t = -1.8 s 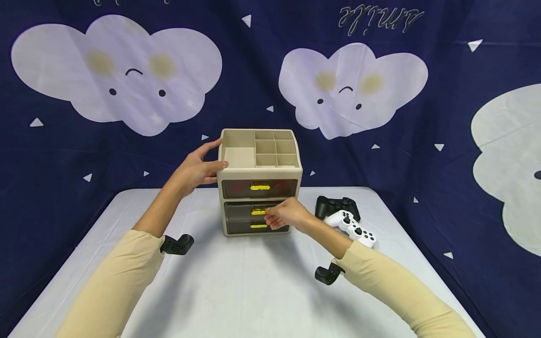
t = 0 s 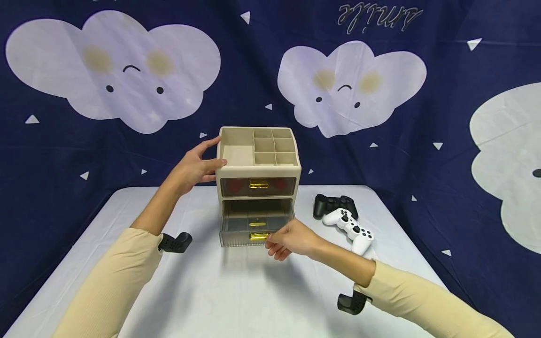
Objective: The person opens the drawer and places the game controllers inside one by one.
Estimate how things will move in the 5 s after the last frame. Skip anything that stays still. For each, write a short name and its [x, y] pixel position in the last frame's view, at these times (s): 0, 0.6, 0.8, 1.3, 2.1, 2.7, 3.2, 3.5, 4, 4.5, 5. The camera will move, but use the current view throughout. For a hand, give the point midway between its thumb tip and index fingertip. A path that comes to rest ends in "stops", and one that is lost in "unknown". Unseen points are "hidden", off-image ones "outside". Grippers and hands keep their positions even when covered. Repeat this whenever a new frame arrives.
right hand: [268, 246] [269, 247] [273, 243] [304, 204] [353, 214] [364, 227] [361, 229] [360, 230] stops

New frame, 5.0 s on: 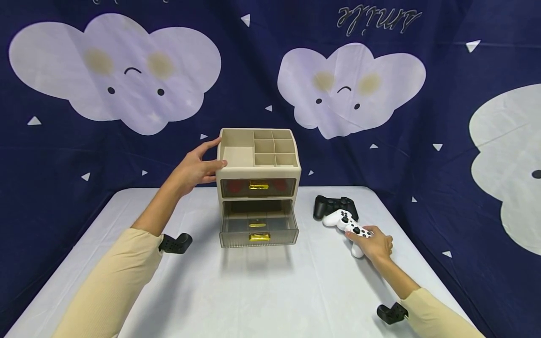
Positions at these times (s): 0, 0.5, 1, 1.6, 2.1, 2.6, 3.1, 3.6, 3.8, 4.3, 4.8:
white game controller: [349, 228] [349, 229] [347, 227] [345, 217] [339, 209] [333, 205] [325, 204] [315, 204] [310, 204] [299, 206] [289, 206]
right hand: [358, 234] [358, 234] [357, 230] [354, 220] [348, 212] [342, 208] [335, 205] [324, 208] [319, 208] [307, 208] [298, 207]

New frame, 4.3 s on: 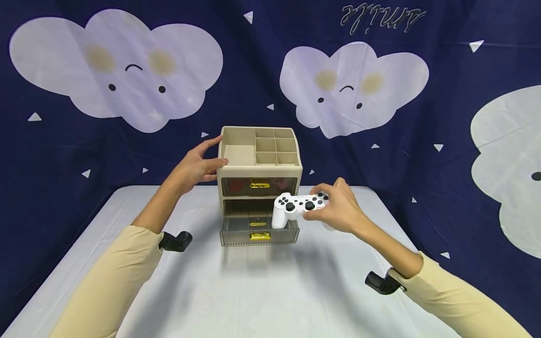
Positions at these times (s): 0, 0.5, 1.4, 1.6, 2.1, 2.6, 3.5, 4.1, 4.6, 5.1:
white game controller: [300, 206] [291, 205] [294, 206] [293, 206] [289, 207] [279, 207] [265, 209] [263, 210] stops
right hand: [308, 207] [299, 206] [302, 207] [302, 206] [297, 208] [287, 208] [273, 210] [271, 211] stops

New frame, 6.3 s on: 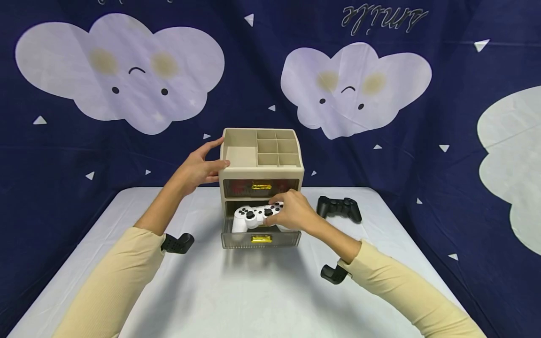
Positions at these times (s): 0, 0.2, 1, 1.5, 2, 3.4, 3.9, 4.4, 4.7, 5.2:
right hand: [267, 214] [267, 215] [267, 216] [267, 216] [267, 215] [267, 252] [268, 253] [266, 247] [265, 245] [264, 243]

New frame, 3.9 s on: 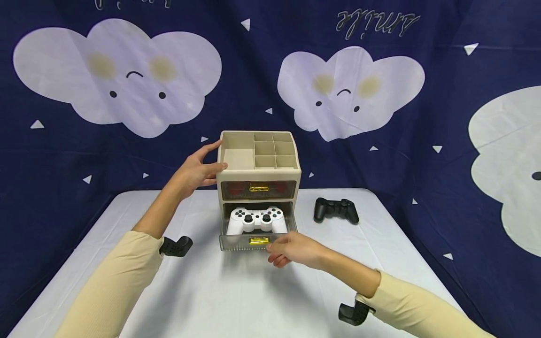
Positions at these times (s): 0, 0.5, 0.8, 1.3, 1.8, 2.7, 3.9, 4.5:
translucent gray drawer with gold handle: [259, 238] [259, 238] [258, 237] [258, 234] [258, 230] [258, 222] [258, 212] [258, 211]
right hand: [266, 254] [264, 248] [263, 247] [262, 244] [262, 239] [263, 228] [262, 216] [261, 214]

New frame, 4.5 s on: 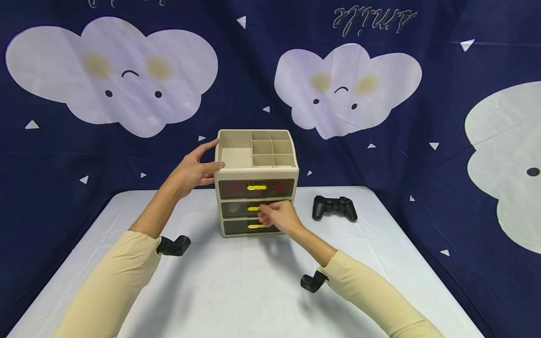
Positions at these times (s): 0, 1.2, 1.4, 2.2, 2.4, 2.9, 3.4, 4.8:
translucent gray drawer with gold handle: [256, 226] [256, 226] [256, 226] [256, 226] [256, 226] [255, 226] [254, 226] [255, 241]
right hand: [260, 212] [260, 211] [259, 211] [264, 226] [265, 226] [260, 230] [257, 230] [261, 250]

